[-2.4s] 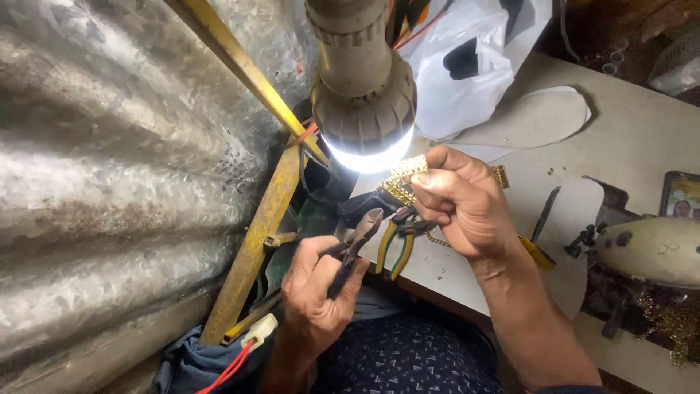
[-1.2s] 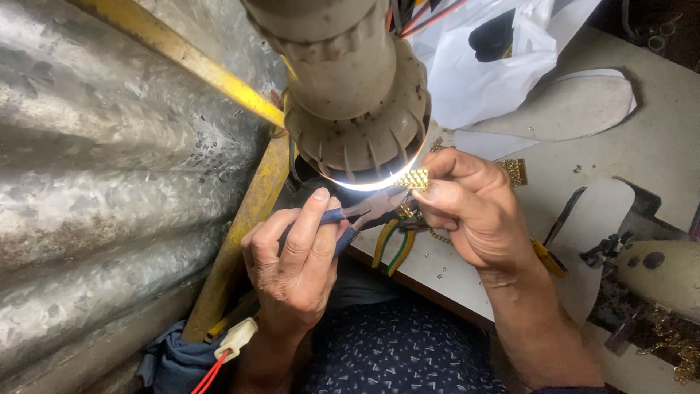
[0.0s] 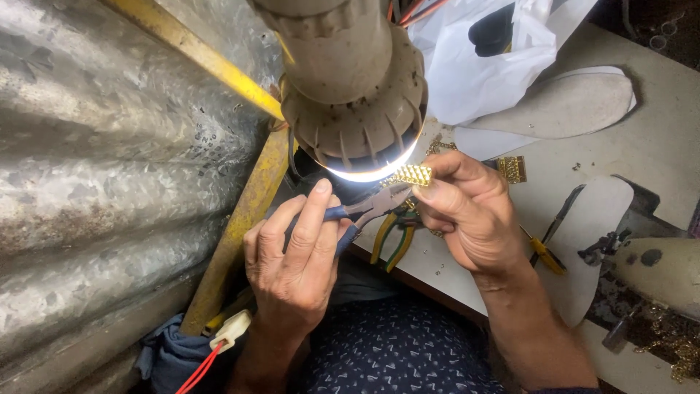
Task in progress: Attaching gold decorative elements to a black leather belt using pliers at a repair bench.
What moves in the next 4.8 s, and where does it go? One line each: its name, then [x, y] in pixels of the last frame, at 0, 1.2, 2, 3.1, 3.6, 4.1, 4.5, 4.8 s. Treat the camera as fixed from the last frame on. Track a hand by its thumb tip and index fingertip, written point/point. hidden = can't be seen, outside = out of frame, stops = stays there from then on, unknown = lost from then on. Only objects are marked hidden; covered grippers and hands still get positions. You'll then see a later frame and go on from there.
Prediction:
blue-handled cutting pliers: [357, 212] [362, 220] [363, 222] [365, 221] [340, 213] [338, 197] [336, 191] [338, 190]
black leather belt with gold chain ends: [348, 190] [352, 195] [355, 197] [368, 189] [385, 184] [380, 187] stops
left hand: [348, 220]/[337, 203] [355, 227]/[337, 204] [353, 233]/[342, 231] [347, 225]/[340, 235] [358, 221]/[363, 196] [364, 218]/[367, 224] [363, 210]/[370, 222] [367, 213]/[373, 223]
right hand: [421, 187]/[418, 179] [427, 196]/[427, 196] [425, 196]/[428, 198] [432, 198]/[432, 196] [411, 211]/[408, 216] [389, 228]/[388, 223] [395, 226]/[396, 211] [396, 225]/[398, 214]

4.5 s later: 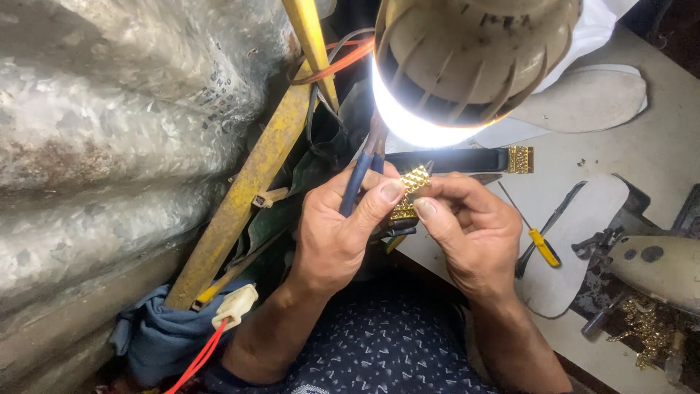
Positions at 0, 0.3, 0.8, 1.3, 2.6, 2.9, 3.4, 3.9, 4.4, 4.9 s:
blue-handled cutting pliers: [366, 161] [370, 160] [370, 160] [372, 161] [384, 187] [385, 214] [403, 218] [404, 224] [409, 233] [399, 179]
black leather belt with gold chain ends: [407, 162] [409, 161] [408, 162] [408, 162] [436, 161] [396, 163] [403, 160] [401, 162] [398, 163] [383, 160]
left hand: [396, 185]/[400, 198] [402, 188]/[404, 199] [403, 189]/[407, 197] [399, 186]/[404, 196] [391, 206]/[371, 193] [369, 222]/[354, 220] [384, 225]/[366, 222] [384, 233]/[367, 215] [389, 252]/[364, 234] [405, 198]/[398, 187]
right hand: [419, 205]/[421, 190] [421, 204]/[424, 193] [429, 201]/[425, 189] [426, 200]/[431, 186] [456, 192]/[459, 188] [465, 199]/[468, 193] [465, 204]/[468, 199] [463, 207]/[474, 204] [469, 212]/[475, 213] [461, 194]/[452, 186]

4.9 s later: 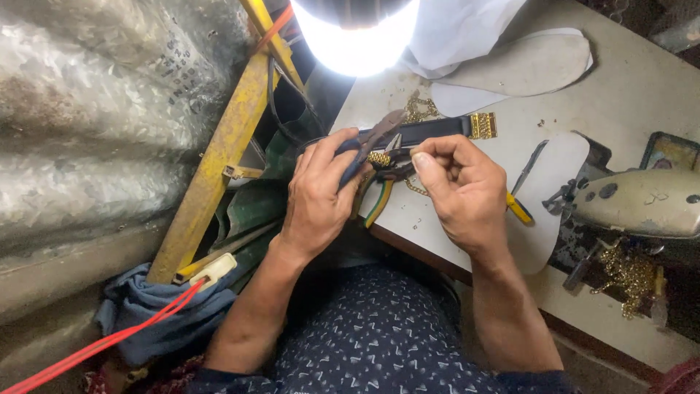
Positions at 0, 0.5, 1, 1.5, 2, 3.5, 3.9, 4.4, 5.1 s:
blue-handled cutting pliers: [363, 149] [333, 205] [317, 281] [346, 253] [335, 253] [336, 322] [369, 234] [354, 168] [289, 139]
black leather belt with gold chain ends: [413, 134] [413, 134] [413, 134] [413, 134] [413, 134] [413, 134] [413, 134] [413, 134] [355, 148]
left hand: [370, 165]/[364, 157] [346, 211]/[337, 209] [328, 281]/[327, 279] [351, 256]/[342, 260] [343, 254]/[336, 257] [350, 317]/[330, 324] [378, 238]/[355, 228] [369, 174]/[350, 167] [343, 123]/[313, 129]
right hand: [420, 155]/[413, 149] [469, 187]/[452, 176] [500, 224]/[498, 208] [493, 250]/[477, 235] [455, 237]/[461, 238] [448, 248]/[460, 232] [427, 202]/[425, 189] [425, 109]/[417, 110] [365, 120]/[355, 110]

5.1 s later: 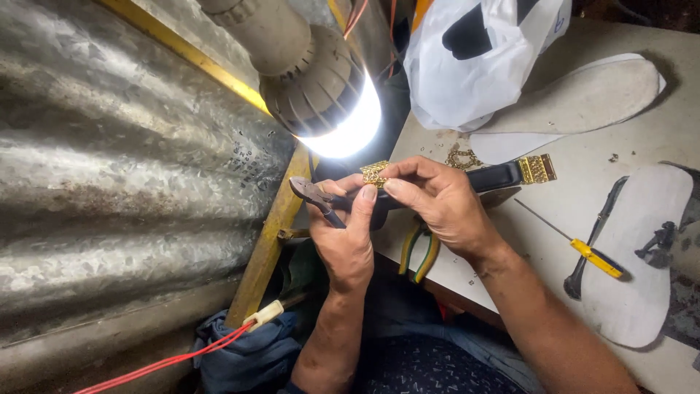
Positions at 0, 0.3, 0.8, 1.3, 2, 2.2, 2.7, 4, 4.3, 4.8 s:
blue-handled cutting pliers: [325, 205] [324, 209] [331, 208] [333, 206] [340, 204] [338, 203] [336, 201] [338, 209] [345, 213] [345, 212]
black leather belt with gold chain ends: [378, 208] [377, 211] [382, 223] [383, 225] stops
left hand: [370, 186]/[345, 194] [367, 191]/[344, 199] [377, 198]/[355, 199] [377, 197]/[357, 196] [385, 195]/[365, 191] [383, 195]/[364, 192] [382, 195]/[362, 191] [383, 204]/[362, 199] [389, 209]/[369, 201] [386, 210]/[369, 202]
right hand: [387, 182]/[379, 174] [398, 181]/[375, 180] [407, 182]/[395, 181] [410, 183]/[400, 178] [413, 176]/[405, 171] [413, 177]/[404, 173] [412, 179]/[403, 173] [400, 194]/[392, 184] [401, 192]/[398, 199] [407, 186]/[403, 194]

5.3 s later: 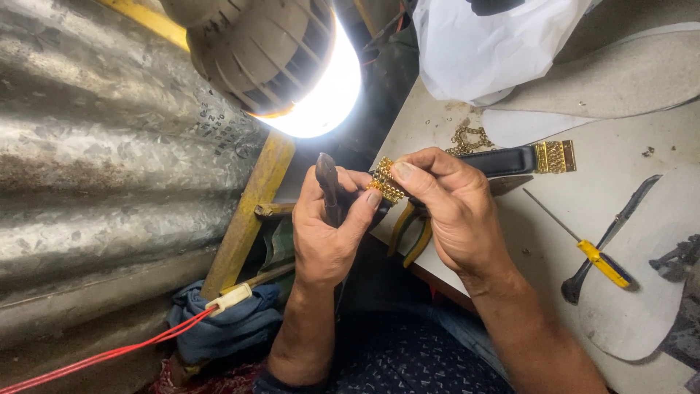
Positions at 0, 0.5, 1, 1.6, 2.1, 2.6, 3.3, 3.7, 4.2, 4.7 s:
blue-handled cutting pliers: [330, 194] [332, 209] [322, 205] [315, 207] [317, 208] [321, 207] [322, 208] [318, 213] [292, 236] [286, 301]
black leather belt with gold chain ends: [382, 204] [377, 207] [368, 214] [362, 214] [362, 216] [366, 216] [368, 218] [367, 218] [350, 197] [356, 245]
left hand: [376, 192]/[357, 189] [367, 183]/[357, 171] [362, 173]/[368, 175] [351, 175]/[358, 176] [353, 175]/[361, 178] [358, 177]/[365, 179] [363, 179]/[370, 180] [343, 181]/[371, 178] [208, 219]/[250, 180] [202, 314]/[245, 272]
right hand: [401, 166]/[393, 170] [401, 167]/[395, 173] [400, 165]/[386, 182] [397, 180]/[387, 140] [393, 184]/[384, 147] [389, 196]/[383, 149] [396, 183]/[385, 164] [392, 187]/[390, 174] [382, 197]/[378, 189] [369, 205]/[370, 197]

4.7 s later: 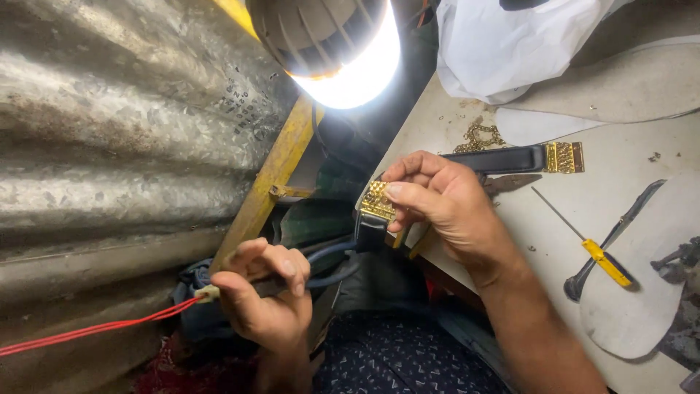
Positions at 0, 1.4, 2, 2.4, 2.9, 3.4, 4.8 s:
blue-handled cutting pliers: [301, 276] [351, 278] [373, 231] [376, 235] stops
black leather belt with gold chain ends: [370, 228] [379, 163] [387, 157] stops
left hand: [219, 282]/[262, 244] [364, 285]/[357, 295] [377, 248]/[393, 262] [373, 254]/[375, 282] [372, 256]/[387, 283] [374, 255]/[360, 282] [379, 254]/[384, 283]
right hand: [385, 189]/[386, 182] [423, 182]/[416, 163] [422, 187]/[416, 168] [420, 193]/[417, 174] [419, 199]/[416, 179] stops

